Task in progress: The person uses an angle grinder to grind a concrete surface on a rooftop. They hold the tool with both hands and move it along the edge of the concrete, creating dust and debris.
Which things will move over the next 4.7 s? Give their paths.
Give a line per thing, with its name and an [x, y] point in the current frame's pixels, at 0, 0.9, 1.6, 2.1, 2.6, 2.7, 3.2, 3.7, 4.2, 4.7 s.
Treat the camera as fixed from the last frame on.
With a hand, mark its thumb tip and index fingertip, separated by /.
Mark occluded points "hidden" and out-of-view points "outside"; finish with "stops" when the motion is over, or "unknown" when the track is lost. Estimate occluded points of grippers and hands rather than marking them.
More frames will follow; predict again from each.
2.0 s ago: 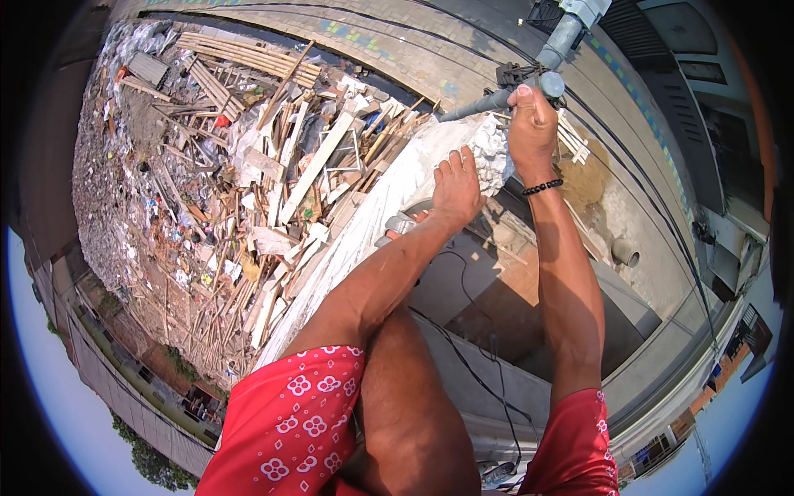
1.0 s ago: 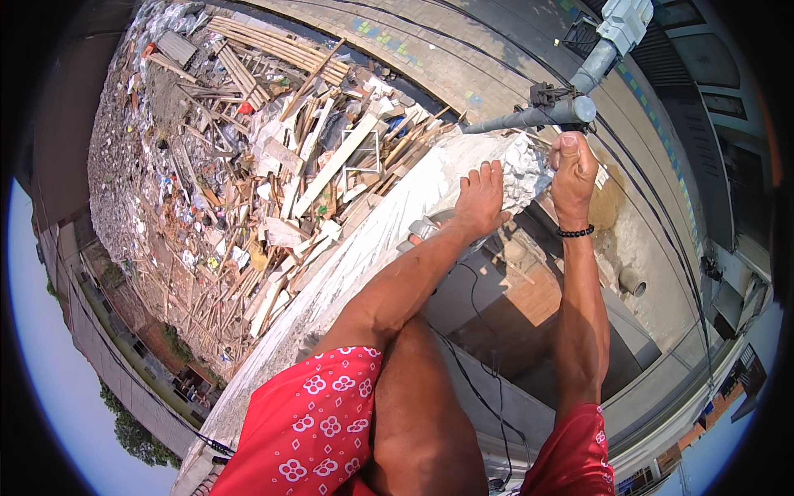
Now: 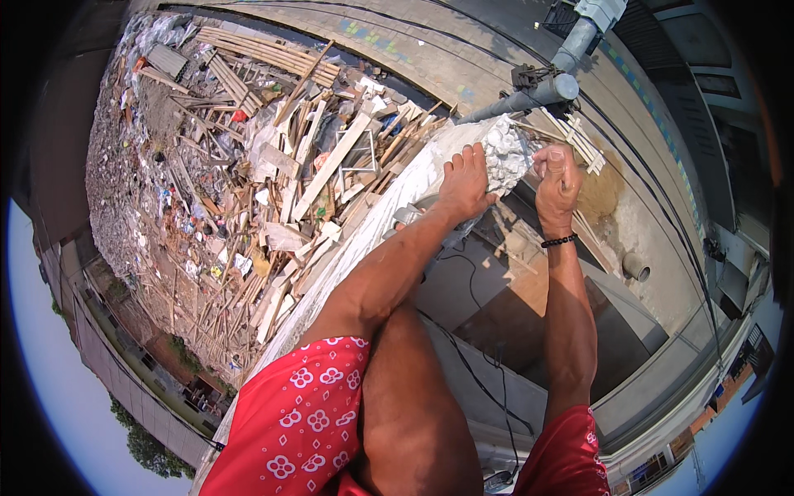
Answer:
short thin metal rod: [536, 154] [522, 126] [559, 279] [489, 284] hidden hidden hidden hidden hidden hidden
right hand: [554, 147]/[539, 156] [540, 119]/[525, 129] [603, 279]/[600, 270] [519, 287]/[510, 280] [548, 348]/[549, 353] [544, 341]/[547, 341] [492, 312]/[492, 306] [519, 352]/[521, 342] outside/[595, 493] [468, 484]/[459, 476]

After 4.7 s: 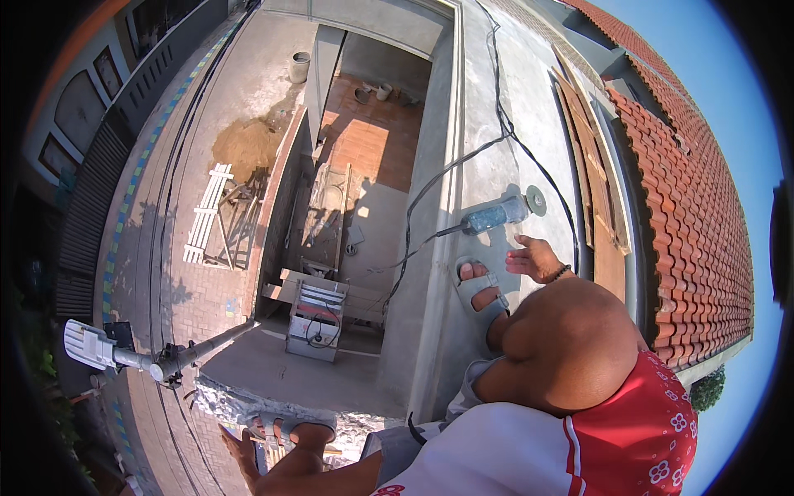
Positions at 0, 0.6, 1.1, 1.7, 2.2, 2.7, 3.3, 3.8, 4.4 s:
blue angle grinder: [499, 215] [493, 214] [496, 220] [385, 218] [246, 333] [235, 378] [239, 387] [240, 385] [240, 366]
left hand: [237, 424]/[214, 422] [180, 484]/[155, 474] outside/[171, 489] [380, 464]/[336, 427] [279, 423]/[270, 403] [235, 377]/[247, 357] [245, 381]/[249, 371] [244, 378]/[249, 368] [241, 353]/[247, 347]
right hand: [517, 236]/[517, 241] [481, 198]/[480, 213] [486, 212]/[479, 216] [390, 221]/[379, 218] [281, 332]/[270, 316] [258, 379]/[255, 369] [254, 388]/[256, 378] [256, 382]/[259, 378] [256, 374]/[246, 358]

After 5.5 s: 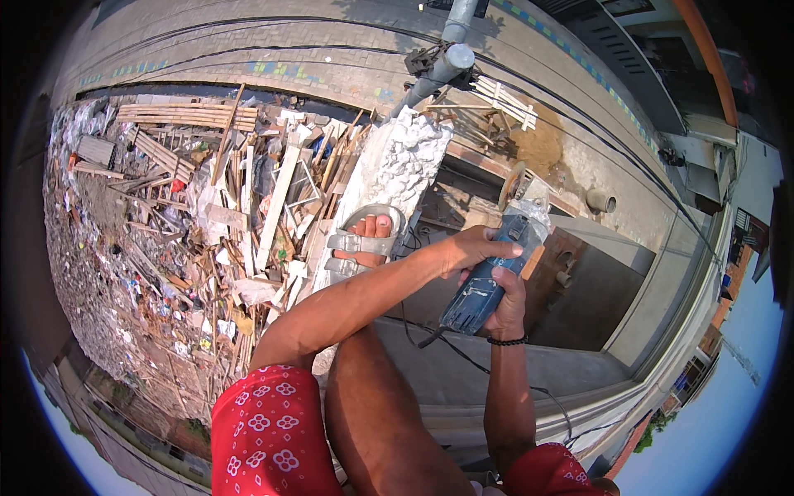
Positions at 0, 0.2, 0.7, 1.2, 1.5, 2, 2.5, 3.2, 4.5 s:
blue angle grinder: [501, 258] [504, 268] [496, 251] [494, 251] [495, 251] [497, 252] [495, 254] [504, 162] [493, 153]
left hand: [522, 248]/[514, 255] [519, 261]/[508, 265] [509, 228]/[506, 247] [499, 220]/[501, 245] [498, 220]/[499, 247] [498, 224]/[503, 246] [496, 215]/[510, 238] [517, 229]/[486, 187] [531, 191]/[495, 181]
right hand: [497, 272]/[480, 256] [509, 281]/[481, 259] [499, 258]/[475, 246] [493, 258]/[471, 247] [493, 259]/[471, 248] [490, 262]/[477, 245] [488, 259]/[478, 243] [498, 175]/[491, 177] [484, 150]/[481, 156]

